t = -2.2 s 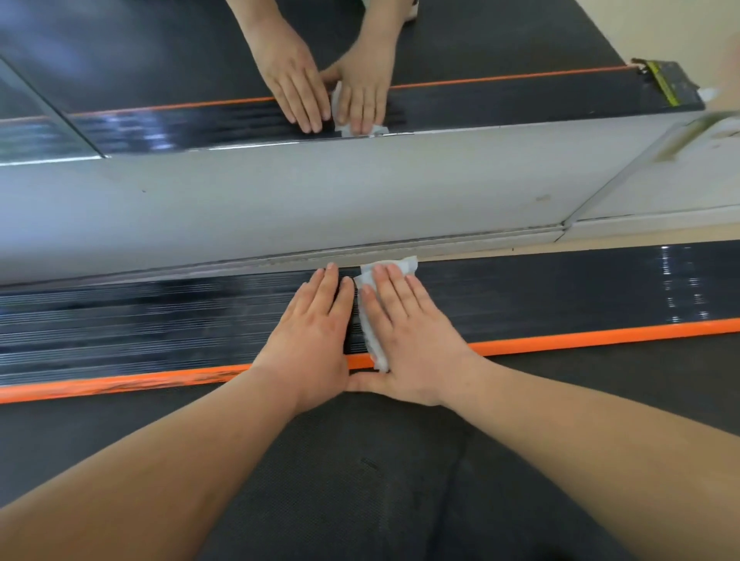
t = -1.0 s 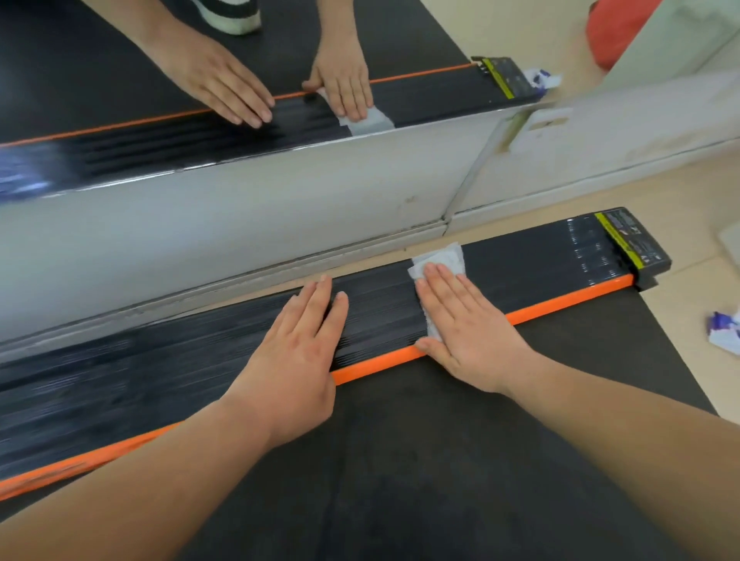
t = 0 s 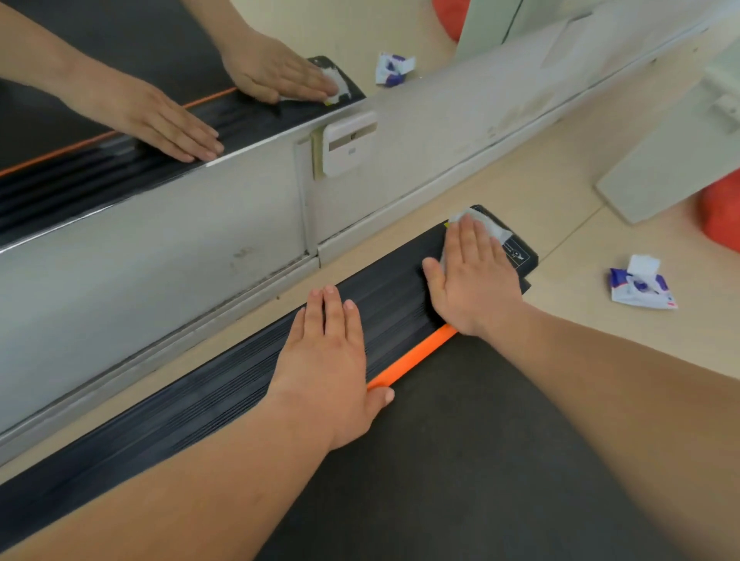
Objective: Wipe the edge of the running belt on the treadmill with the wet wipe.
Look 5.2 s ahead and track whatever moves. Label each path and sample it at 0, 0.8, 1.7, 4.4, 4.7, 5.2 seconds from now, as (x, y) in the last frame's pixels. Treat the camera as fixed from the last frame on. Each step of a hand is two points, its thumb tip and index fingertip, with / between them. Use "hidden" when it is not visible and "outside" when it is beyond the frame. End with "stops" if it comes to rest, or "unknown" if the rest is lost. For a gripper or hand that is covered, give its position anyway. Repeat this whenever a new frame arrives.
crumpled white wet wipe: (480, 228) (490, 216) (253, 345) hidden outside outside
left hand: (393, 370)/(348, 284) (392, 356)/(353, 284) (176, 425)/(183, 339) unknown
right hand: (433, 253)/(462, 221) (423, 236)/(467, 220) (225, 344)/(277, 333) unknown

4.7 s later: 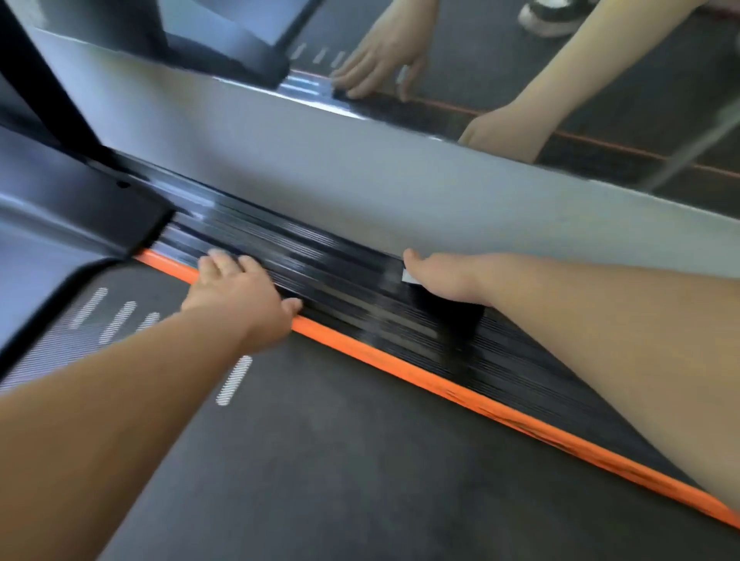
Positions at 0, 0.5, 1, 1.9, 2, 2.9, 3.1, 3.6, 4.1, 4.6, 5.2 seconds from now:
crumpled white wet wipe: (410, 276) (733, 416) outside hidden hidden outside outside (434, 544) (432, 511) (502, 513) (422, 488)
left hand: (300, 299)/(241, 251) outside outside outside outside outside outside (403, 516)/(414, 480) (291, 469)/(402, 443) (491, 523)/(469, 464) (387, 477)/(419, 442)
right hand: (406, 249)/(420, 263) outside/(711, 384) outside outside outside outside outside (418, 533)/outside (438, 489)/(406, 496) (510, 503)/(474, 497) (414, 423)/(399, 397)

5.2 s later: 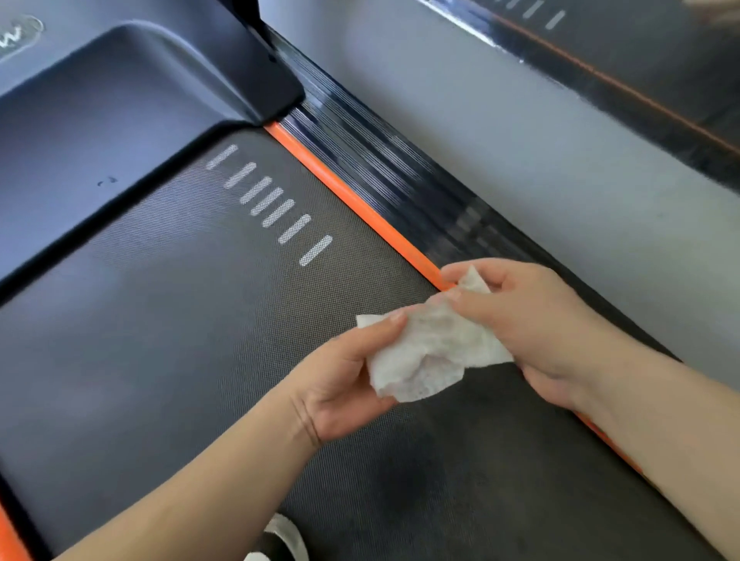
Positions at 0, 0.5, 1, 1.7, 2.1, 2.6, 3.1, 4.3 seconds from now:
crumpled white wet wipe: (430, 344) (399, 294) (282, 382) outside outside outside hidden hidden
left hand: (410, 324)/(437, 321) (370, 297)/(385, 292) (291, 315)/(334, 312) outside outside outside outside outside
right hand: (442, 297)/(438, 278) (429, 263)/(427, 258) (285, 262)/(287, 343) outside outside outside outside outside

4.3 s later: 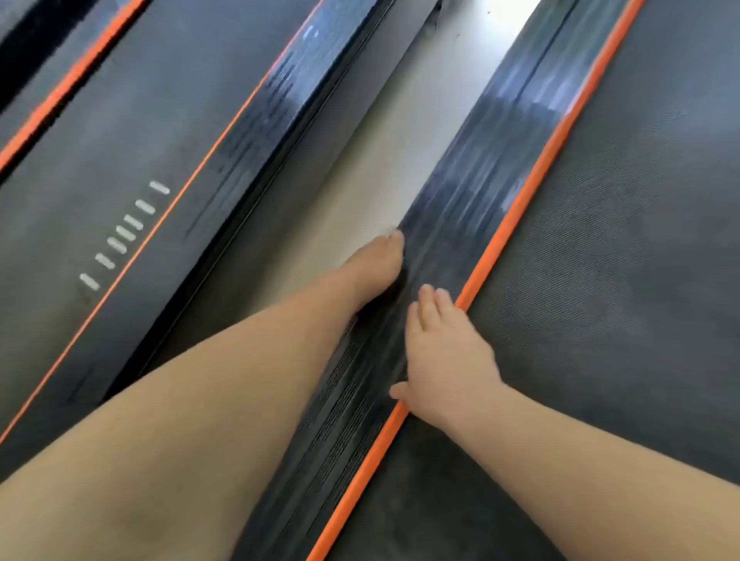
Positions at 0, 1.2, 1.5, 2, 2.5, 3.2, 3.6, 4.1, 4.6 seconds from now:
left hand: (381, 239)/(385, 256) outside outside (172, 552)/outside outside outside outside outside outside
right hand: (386, 382)/(413, 300) outside/(196, 535) outside/(203, 537) (252, 558)/(250, 491) outside/(216, 557) outside outside outside outside

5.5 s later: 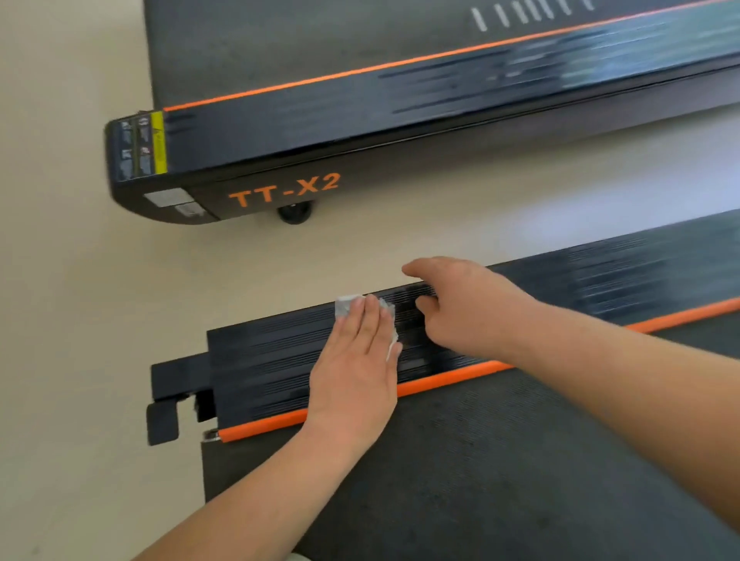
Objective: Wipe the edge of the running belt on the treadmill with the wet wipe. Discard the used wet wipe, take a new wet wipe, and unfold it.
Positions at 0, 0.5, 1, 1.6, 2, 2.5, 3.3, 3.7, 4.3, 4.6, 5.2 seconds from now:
crumpled white wet wipe: (363, 312) (420, 365) (264, 440) (221, 422) outside hidden hidden hidden hidden hidden hidden
left hand: (389, 344)/(375, 312) (431, 400)/(429, 380) (247, 378)/(289, 418) (177, 384)/(216, 395) outside unknown
right hand: (423, 299)/(407, 271) (429, 343)/(419, 308) (395, 384)/(395, 340) (383, 397)/(375, 344) outside unknown

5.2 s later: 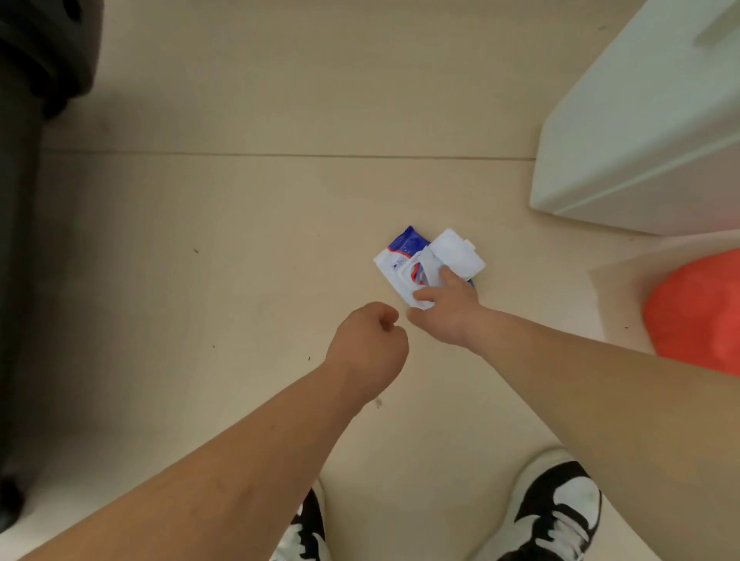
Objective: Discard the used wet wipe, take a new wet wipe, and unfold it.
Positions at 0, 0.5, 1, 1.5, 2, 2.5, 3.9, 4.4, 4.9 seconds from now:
folded white wet wipe: (430, 266) (409, 283) hidden hidden hidden hidden hidden hidden hidden
left hand: (390, 328)/(397, 312) (376, 342)/(388, 328) unknown
right hand: (413, 308)/(413, 294) (418, 289)/(421, 278) unknown

